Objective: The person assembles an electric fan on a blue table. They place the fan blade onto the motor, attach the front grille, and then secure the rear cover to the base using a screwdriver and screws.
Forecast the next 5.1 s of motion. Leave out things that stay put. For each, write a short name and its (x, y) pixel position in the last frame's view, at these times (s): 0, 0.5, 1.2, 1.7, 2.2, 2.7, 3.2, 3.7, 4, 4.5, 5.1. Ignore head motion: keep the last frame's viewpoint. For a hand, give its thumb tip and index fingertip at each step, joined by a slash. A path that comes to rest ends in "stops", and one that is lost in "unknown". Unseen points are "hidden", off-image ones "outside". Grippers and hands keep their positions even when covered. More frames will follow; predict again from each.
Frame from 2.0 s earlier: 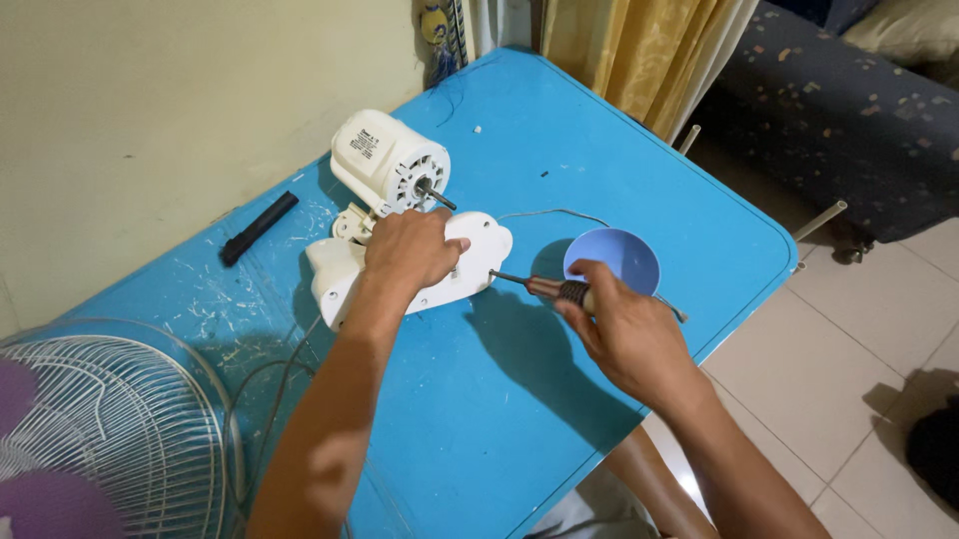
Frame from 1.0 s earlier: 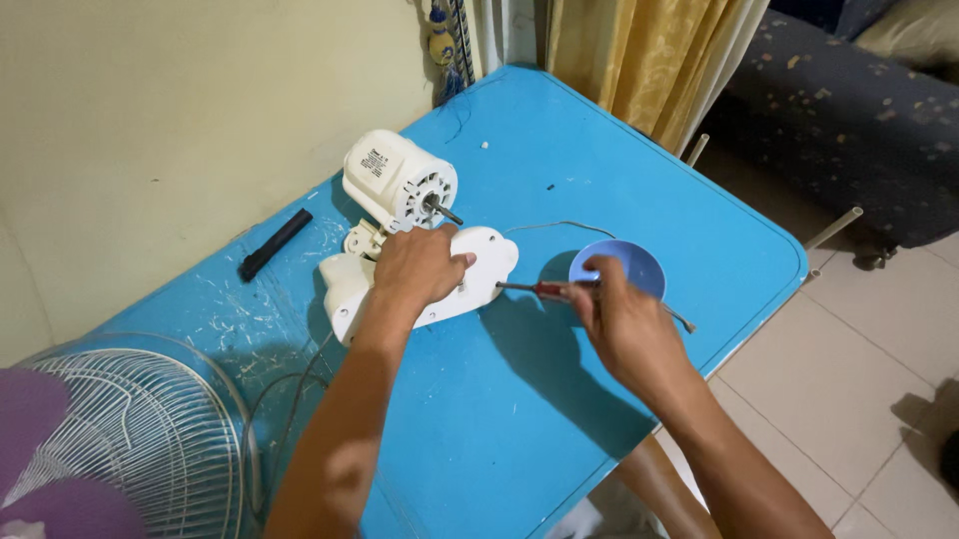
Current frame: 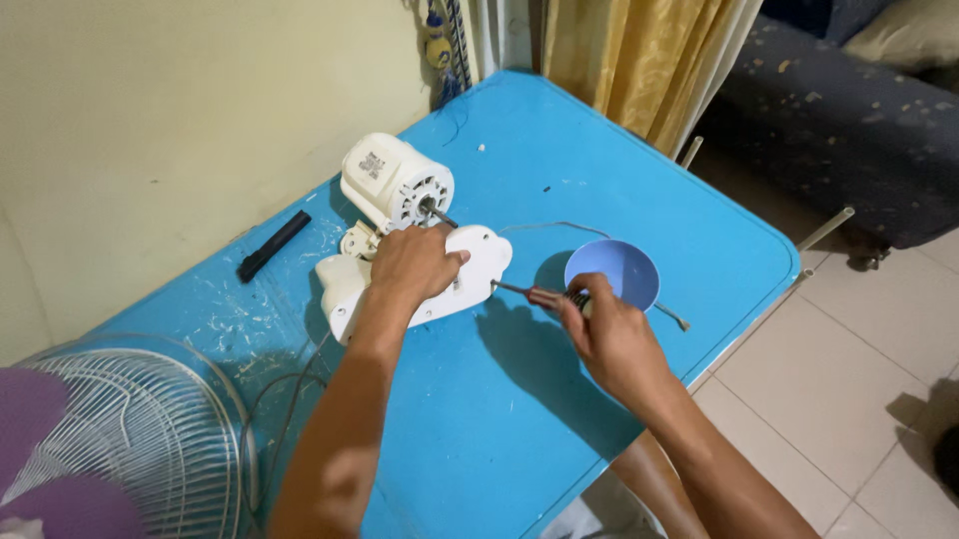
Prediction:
red and black screwdriver: (545, 296) (553, 290) (551, 298) (512, 374) stops
white fan base with motor: (423, 266) (422, 266) (421, 266) (412, 271) (403, 275) (406, 274) (404, 274) (393, 277) stops
small metal screw: hidden hidden hidden hidden hidden hidden (444, 269) (412, 265) stops
left hand: (466, 257)/(448, 244) (467, 258)/(448, 243) (464, 258)/(443, 246) (451, 276)/(424, 231) (390, 333)/(362, 286) (394, 321)/(369, 279) (390, 295)/(379, 263) (387, 291)/(379, 264) stops
right hand: (560, 309)/(576, 286) (568, 296)/(584, 260) (569, 310)/(577, 286) (553, 404)/(532, 370) (614, 284)/(601, 274) (604, 275)/(603, 271) (448, 270)/(438, 261) (437, 268)/(418, 257) (438, 271)/(418, 259) (428, 267)/(414, 259) (415, 267)/(413, 255)

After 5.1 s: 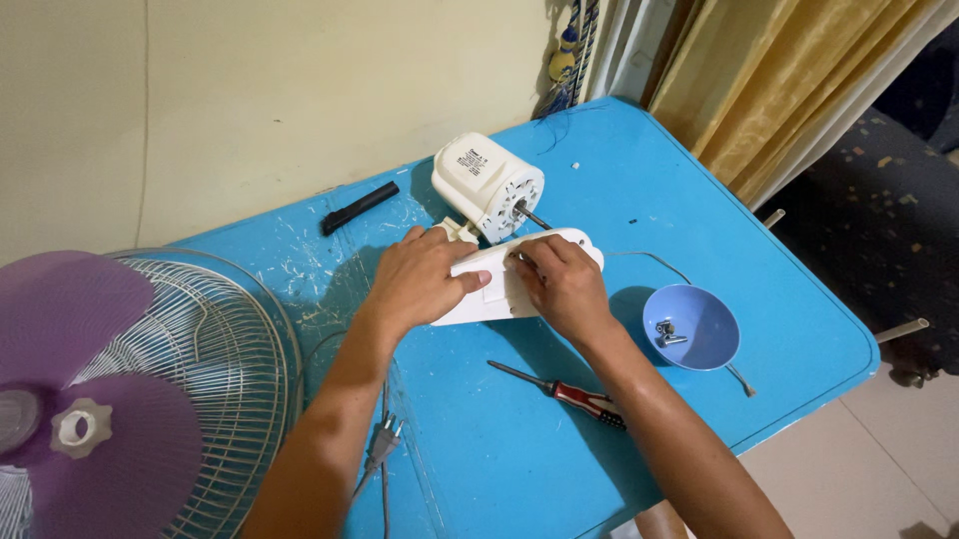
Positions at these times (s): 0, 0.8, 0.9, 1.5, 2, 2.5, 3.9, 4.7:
red and black screwdriver: (562, 391) (562, 391) (562, 391) (581, 405) (584, 327) (582, 326) (578, 310) (579, 307)
small metal screw: (517, 256) (509, 254) (506, 254) (498, 264) stops
right hand: (515, 264)/(518, 252) (512, 267)/(512, 254) (510, 263)/(514, 250) (608, 427)/(601, 399) (608, 361)/(612, 328) (604, 360)/(610, 329) (607, 344)/(625, 304) (611, 335)/(619, 314)

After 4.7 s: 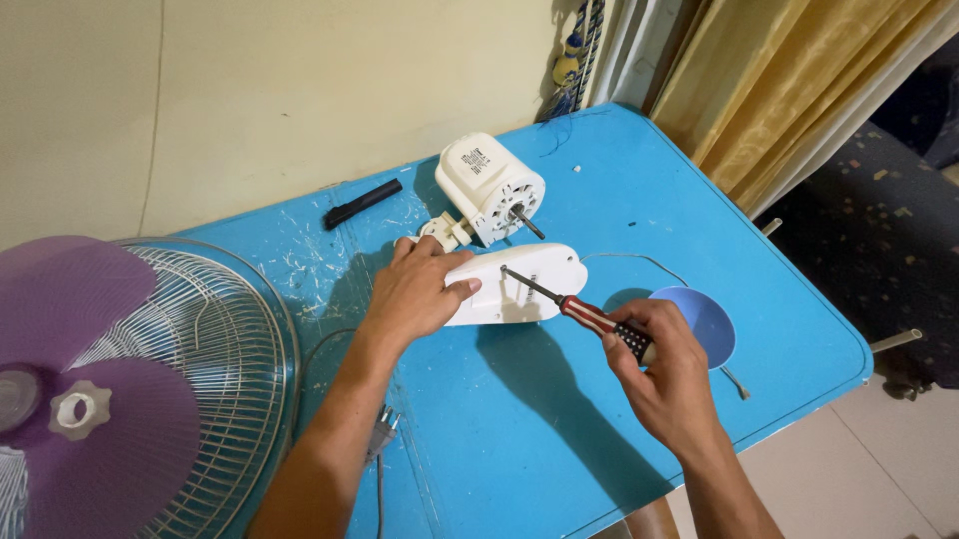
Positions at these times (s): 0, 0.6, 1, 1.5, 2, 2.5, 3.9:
red and black screwdriver: (577, 310) (571, 297) (566, 299) (576, 282) (568, 305) (571, 300) (573, 289)
right hand: (609, 338)/(617, 318) (595, 324)/(621, 288) (599, 330)/(626, 290) (610, 308)/(640, 267) (599, 343)/(614, 307) (598, 334)/(637, 291) (603, 298)/(625, 270)

